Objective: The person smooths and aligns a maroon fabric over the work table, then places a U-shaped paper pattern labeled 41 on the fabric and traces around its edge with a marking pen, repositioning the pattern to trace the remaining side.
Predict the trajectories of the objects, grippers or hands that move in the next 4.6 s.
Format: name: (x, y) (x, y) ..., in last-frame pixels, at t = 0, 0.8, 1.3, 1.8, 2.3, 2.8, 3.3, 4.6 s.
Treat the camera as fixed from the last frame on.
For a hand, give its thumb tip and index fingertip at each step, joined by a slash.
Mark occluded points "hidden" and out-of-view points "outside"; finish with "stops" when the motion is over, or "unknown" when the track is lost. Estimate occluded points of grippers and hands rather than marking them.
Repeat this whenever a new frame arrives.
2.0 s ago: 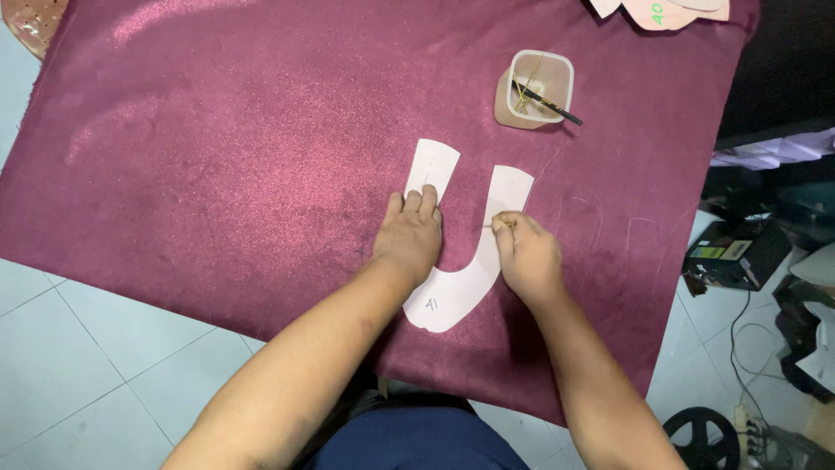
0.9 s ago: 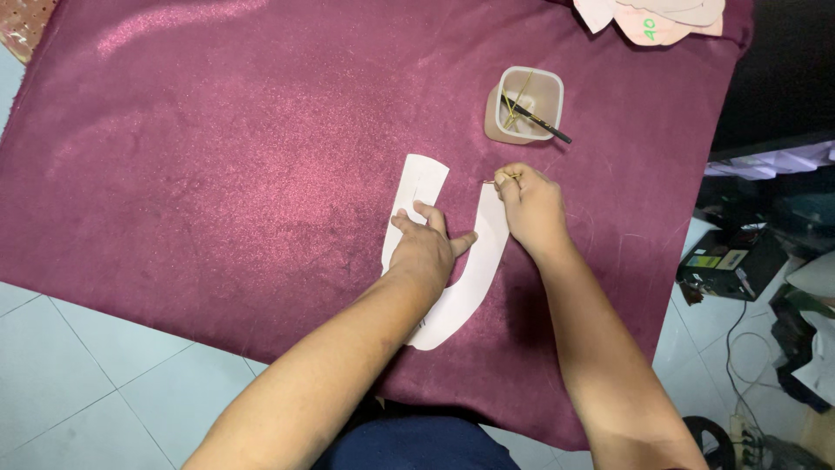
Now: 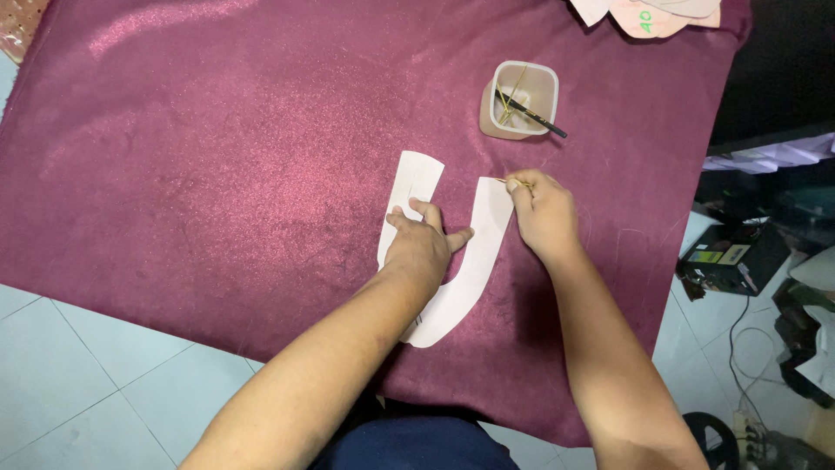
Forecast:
thin gold marking pen: (514, 181) (504, 179) (533, 192) (514, 231) (503, 265) (496, 289) (493, 303) (429, 344)
left hand: (415, 282)/(470, 225) (461, 261)/(484, 207) (459, 258)/(483, 209) (458, 253)/(496, 219) (463, 264)/(484, 230) (443, 301)/(464, 266) (440, 310)/(452, 303) (410, 313)/(428, 310)
right hand: (512, 181)/(512, 179) (504, 179)/(500, 177) (535, 189)/(533, 189) (520, 225)/(518, 224) (505, 268)/(506, 265) (494, 295)/(492, 290) (491, 305)/(492, 300) (428, 352)/(428, 346)

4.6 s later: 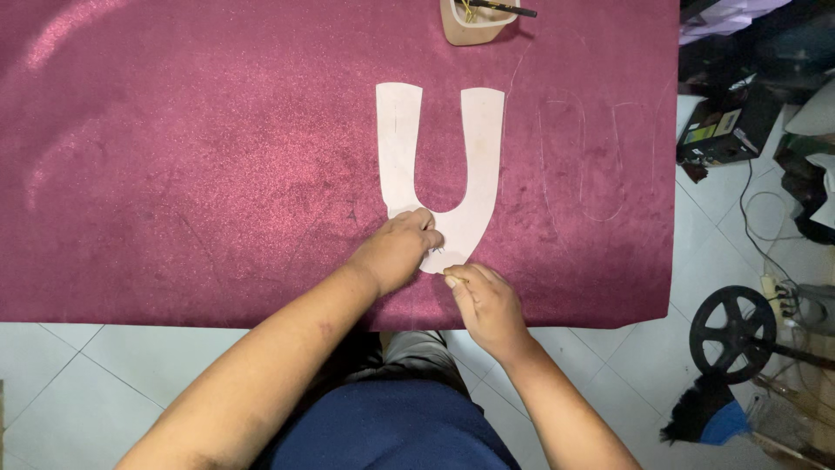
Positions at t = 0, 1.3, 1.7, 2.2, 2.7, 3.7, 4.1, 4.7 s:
U-shaped paper pattern labeled 41: (449, 230) (449, 230) (449, 230) (449, 230) (449, 230) (449, 230) (443, 229) (447, 264)
thin gold marking pen: (451, 274) (435, 271) (432, 264) (419, 247) (414, 228) (399, 126) (479, 146) (516, 195)
left hand: (425, 253)/(441, 246) (409, 245)/(428, 238) (412, 245)/(426, 239) (429, 286)/(425, 261) (426, 282)/(425, 267) (429, 271)/(433, 244) (418, 258)/(413, 230) (405, 265)/(413, 255)
right hand: (452, 281)/(450, 276) (434, 272)/(431, 270) (430, 266)/(426, 261) (420, 247)/(417, 245) (410, 228)/(410, 227) (396, 121)/(400, 119) (487, 149)/(479, 144) (507, 199)/(497, 203)

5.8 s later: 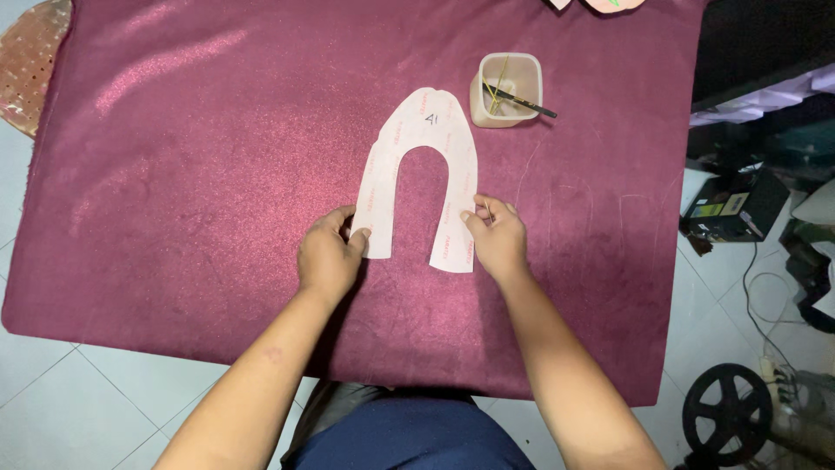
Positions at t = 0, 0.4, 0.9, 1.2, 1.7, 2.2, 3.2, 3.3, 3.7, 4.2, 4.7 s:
thin gold marking pen: (480, 206) (488, 208) (489, 221) (488, 216) (487, 215) (489, 212) (486, 215) (486, 217) (486, 216) (491, 218) (495, 218)
left hand: (365, 234)/(354, 210) (363, 231)/(350, 207) (365, 232)/(352, 208) (366, 231)/(353, 206) (368, 230)/(353, 205) (372, 240)/(371, 209) (383, 258)/(369, 214) (382, 258)/(369, 213) (382, 258)/(368, 214) (352, 237)/(367, 210) (352, 254)/(365, 209)
right hand: (464, 213)/(476, 195) (478, 221)/(479, 195) (473, 225)/(475, 201) (462, 237)/(477, 198) (464, 238)/(478, 200) (465, 240)/(480, 198) (471, 238)/(477, 199) stops

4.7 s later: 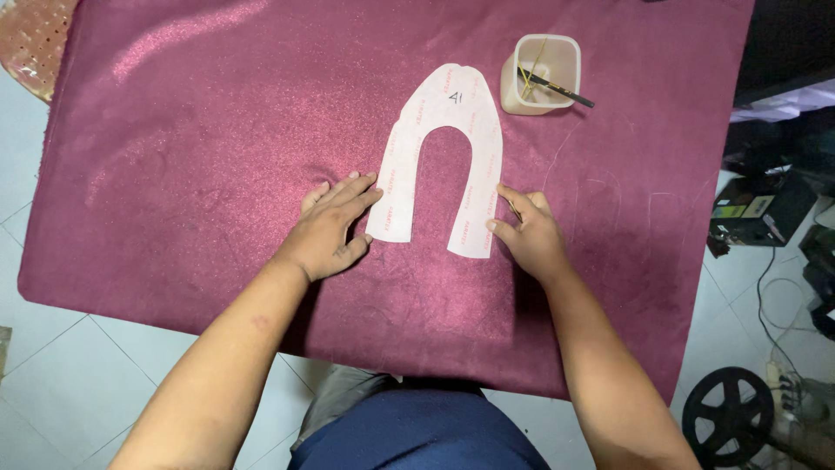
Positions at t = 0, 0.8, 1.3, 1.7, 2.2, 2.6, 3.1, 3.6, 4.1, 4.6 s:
thin gold marking pen: (511, 208) (514, 208) (512, 208) (512, 209) (510, 210) (512, 207) (517, 207) (451, 172) (520, 196) (521, 227)
left hand: (363, 237)/(379, 191) (371, 233)/(384, 203) (373, 236)/(383, 199) (372, 235)/(381, 201) (372, 237)/(381, 202) (407, 222)/(394, 202) (476, 234)/(446, 187) (476, 230)/(451, 185) (439, 229)/(442, 191) (388, 238)/(391, 197)
right hand: (491, 227)/(501, 187) (493, 226)/(504, 188) (492, 227)/(501, 189) (500, 220)/(499, 188) (492, 226)/(499, 189) (488, 231)/(502, 189) (492, 230)/(508, 186) (451, 176)/(440, 171) (503, 202)/(509, 181) (494, 247)/(518, 204)

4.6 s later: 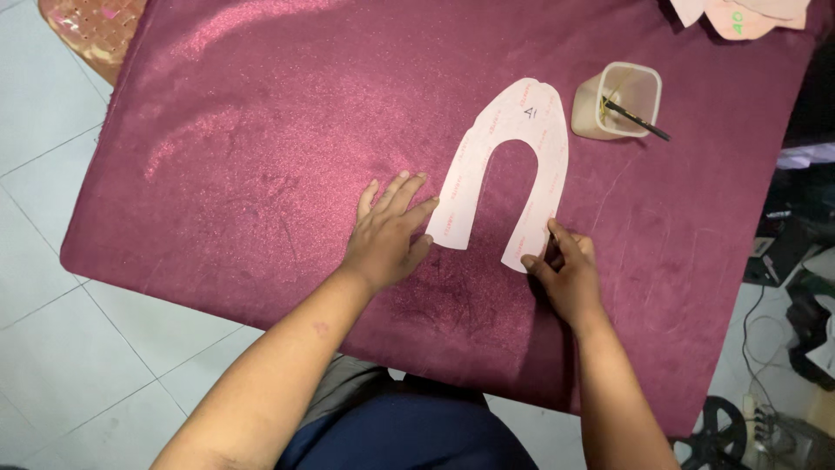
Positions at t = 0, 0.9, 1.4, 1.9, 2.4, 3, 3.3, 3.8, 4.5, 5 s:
U-shaped paper pattern labeled 41: (523, 125) (533, 129) (543, 131) (558, 136) (570, 140) (574, 140) (560, 122) stops
thin gold marking pen: (553, 244) (548, 238) (547, 240) (553, 244) (553, 244) (548, 243) (549, 240) (450, 218) (456, 179) (472, 146)
left hand: (428, 241)/(436, 200) (421, 236)/(427, 201) (417, 238)/(424, 202) (417, 237)/(423, 203) (422, 239)/(426, 205) (429, 234)/(446, 207) (502, 264)/(479, 212) (485, 286)/(477, 257) (504, 266)/(489, 222) (506, 266)/(482, 200)
right hand: (524, 261)/(552, 221) (530, 254)/(547, 216) (530, 254)/(542, 216) (544, 248)/(544, 220) (526, 259)/(543, 221) (523, 258)/(542, 221) (526, 253)/(546, 222) (445, 218)/(439, 219) (454, 186)/(447, 185) (470, 144)/(466, 145)

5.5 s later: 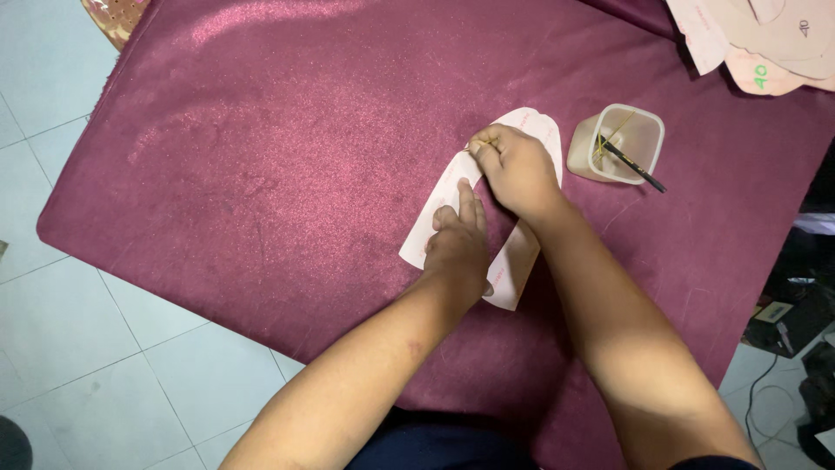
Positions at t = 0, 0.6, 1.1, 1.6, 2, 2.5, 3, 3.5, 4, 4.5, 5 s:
thin gold marking pen: (479, 145) (494, 131) (536, 110) (577, 159) (549, 134) (530, 112) (535, 114) (559, 122) (563, 125) (516, 121) (572, 134)
translucent plastic container with a black pen: (617, 145) (617, 145) (617, 145) (631, 136) (655, 101) stops
left hand: (481, 295)/(469, 204) (483, 297)/(491, 199) (475, 289)/(504, 210) (481, 283)/(522, 183) (467, 260)/(509, 195) (460, 246)/(501, 212) (471, 247)/(513, 193) (463, 240)/(508, 202) (467, 258)/(524, 183) (461, 243)/(513, 197) (471, 249)/(526, 181)
right hand: (478, 143)/(478, 142) (491, 129)/(489, 129) (533, 105)/(527, 111) (567, 166)/(564, 180) (562, 115)/(550, 124) (530, 102)/(529, 104) (537, 111)/(536, 108) (557, 118)/(556, 118) (564, 123)/(558, 122) (514, 119)/(510, 119) (570, 130)/(568, 130)

